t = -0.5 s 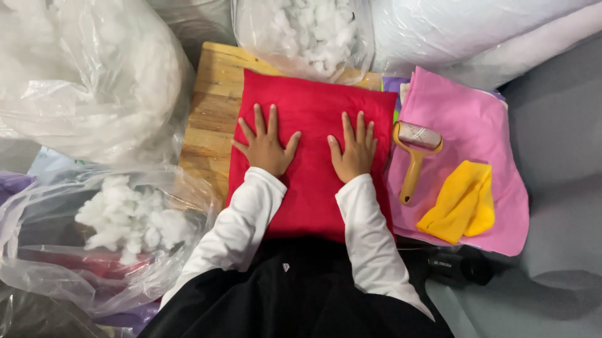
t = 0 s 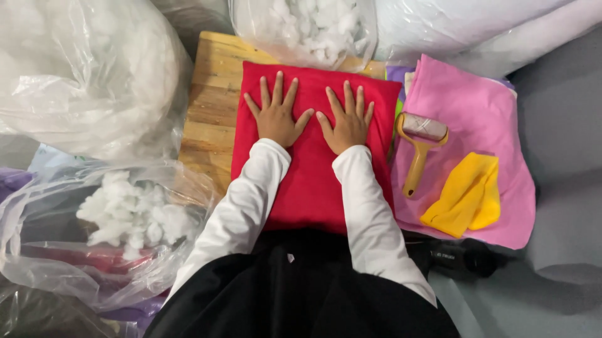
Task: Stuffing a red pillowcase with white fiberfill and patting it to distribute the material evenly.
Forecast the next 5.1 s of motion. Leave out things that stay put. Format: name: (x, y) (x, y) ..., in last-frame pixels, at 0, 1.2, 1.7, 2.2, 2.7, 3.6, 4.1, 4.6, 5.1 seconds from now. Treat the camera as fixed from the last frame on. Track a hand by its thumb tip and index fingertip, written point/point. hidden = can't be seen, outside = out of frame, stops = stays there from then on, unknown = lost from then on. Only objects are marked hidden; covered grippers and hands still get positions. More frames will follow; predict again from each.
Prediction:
red stuffed pillow: (314, 150) (346, 146) (309, 160) (307, 148) (310, 153) (308, 149) (306, 156) (308, 137) (311, 128)
left hand: (310, 109)/(296, 80) (252, 141)/(239, 108) (261, 155)/(262, 125) (310, 146)/(314, 113) (306, 152)/(303, 123) (306, 115)/(297, 82) (302, 179)/(295, 146) (296, 157)/(275, 126) (294, 151)/(273, 123)
right hand: (321, 111)/(327, 88) (413, 171)/(430, 138) (400, 175)/(412, 149) (308, 157)/(317, 125) (318, 129)/(332, 97) (325, 105)/(338, 78) (318, 174)/(326, 145) (323, 155)/(331, 129) (359, 150)/(367, 131)

